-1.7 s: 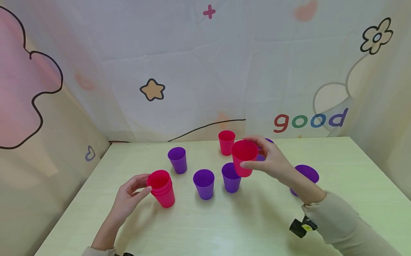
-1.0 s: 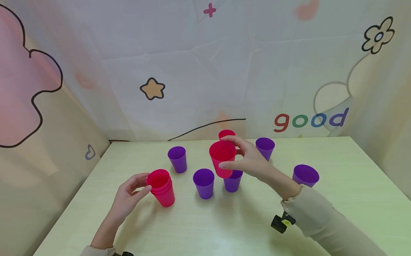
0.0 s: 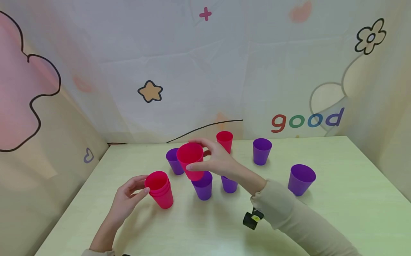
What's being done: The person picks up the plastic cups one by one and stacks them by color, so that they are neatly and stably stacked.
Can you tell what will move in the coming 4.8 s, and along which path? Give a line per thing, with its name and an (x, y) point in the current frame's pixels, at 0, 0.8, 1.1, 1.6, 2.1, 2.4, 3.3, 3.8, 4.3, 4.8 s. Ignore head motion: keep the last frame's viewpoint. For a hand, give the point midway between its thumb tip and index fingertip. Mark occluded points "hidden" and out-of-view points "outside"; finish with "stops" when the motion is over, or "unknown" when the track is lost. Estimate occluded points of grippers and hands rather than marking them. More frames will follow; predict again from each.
red plastic cup: (191, 161) (175, 159) (169, 160) (158, 163) (154, 167) (155, 171) (156, 180) stops
right hand: (192, 151) (176, 150) (170, 151) (161, 154) (157, 157) (159, 161) (158, 171) (160, 174) (168, 169) (184, 165)

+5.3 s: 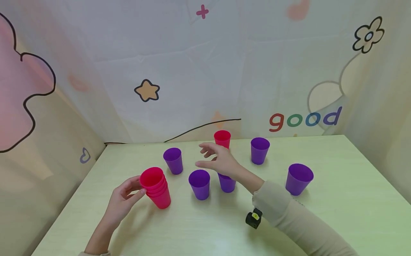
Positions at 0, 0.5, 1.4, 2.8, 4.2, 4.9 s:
right hand: (200, 152) (216, 139) (223, 133) (222, 134) (226, 132) (223, 133)

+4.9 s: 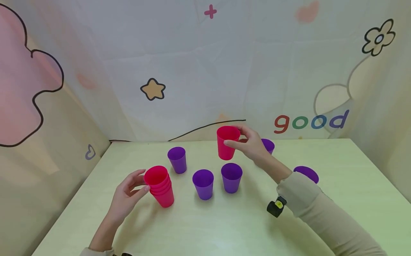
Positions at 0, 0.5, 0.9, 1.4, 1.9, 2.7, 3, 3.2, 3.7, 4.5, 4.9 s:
red plastic cup: (227, 143) (220, 146) (212, 148) (202, 152) (188, 154) (170, 156) (163, 157) (159, 158) (155, 160) (154, 166) (154, 171)
right hand: (228, 134) (220, 137) (213, 139) (204, 142) (190, 145) (172, 146) (166, 147) (163, 147) (160, 150) (158, 157) (159, 163)

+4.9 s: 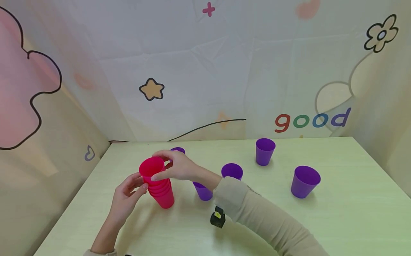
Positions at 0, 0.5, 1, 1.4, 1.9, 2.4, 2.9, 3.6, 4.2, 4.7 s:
left hand: (153, 174) (153, 174) (154, 174) (154, 174) (153, 175) (153, 175) (153, 175) (153, 176) (148, 180) (156, 184)
right hand: (158, 164) (159, 167) (160, 169) (166, 166) (184, 164) (205, 164) (222, 166) (253, 172) (284, 173) (304, 171)

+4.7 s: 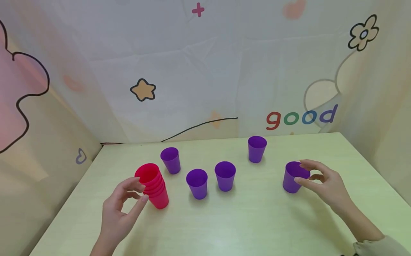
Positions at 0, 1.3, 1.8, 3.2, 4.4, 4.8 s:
purple plastic cup: (225, 176) (225, 176) (225, 176) (226, 172) (257, 163) (269, 160)
left hand: (150, 184) (211, 167) (223, 164) (230, 164) (257, 154) (269, 150)

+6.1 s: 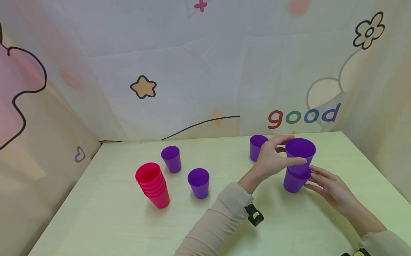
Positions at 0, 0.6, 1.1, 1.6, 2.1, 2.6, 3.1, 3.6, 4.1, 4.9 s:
purple plastic cup: (299, 156) (301, 160) (299, 166) (298, 171) stops
left hand: (296, 146) (297, 150) (295, 155) (295, 161) (294, 163) (284, 163) (271, 172) (254, 176) (229, 172) (204, 169)

